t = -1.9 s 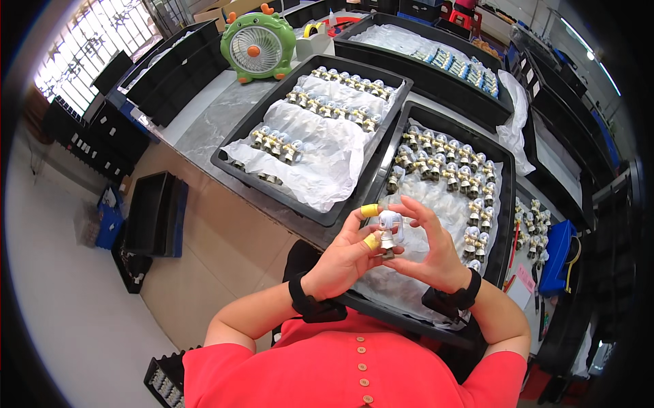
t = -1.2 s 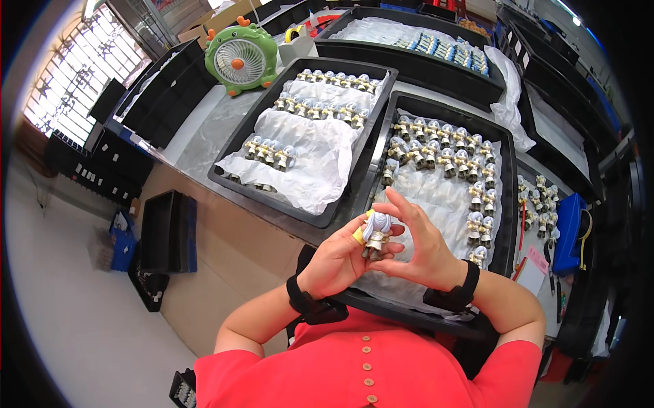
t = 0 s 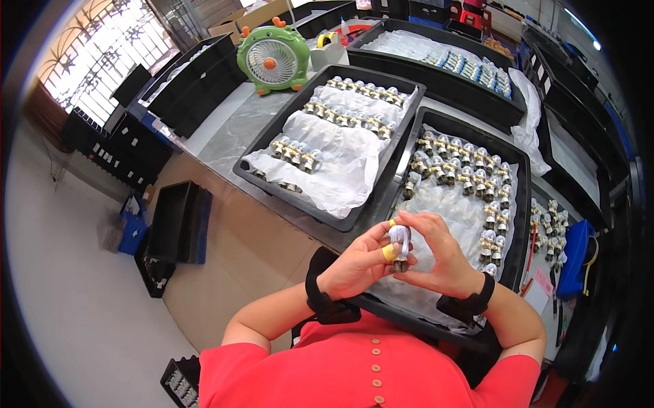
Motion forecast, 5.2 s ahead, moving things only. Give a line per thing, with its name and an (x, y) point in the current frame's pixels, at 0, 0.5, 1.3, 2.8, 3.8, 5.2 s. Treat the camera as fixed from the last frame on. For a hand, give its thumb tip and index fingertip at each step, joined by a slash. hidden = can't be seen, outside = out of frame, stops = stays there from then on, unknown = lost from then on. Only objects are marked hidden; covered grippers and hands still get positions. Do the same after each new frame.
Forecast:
small white-haired figurine: (400, 247) (320, 146) hidden (323, 166) stops
small white-haired figurine: (490, 271) hidden hidden (398, 245) stops
left hand: (394, 245)/(407, 224) (327, 154)/(327, 137) (325, 176)/(332, 156) (394, 248)/(403, 219) (392, 247)/(402, 222) (396, 253)/(401, 218)
right hand: (401, 275)/(401, 214) (412, 256)/(424, 193) (433, 242)/(433, 199) (403, 255)/(406, 228) (403, 273)/(402, 216) (403, 273)/(406, 210)

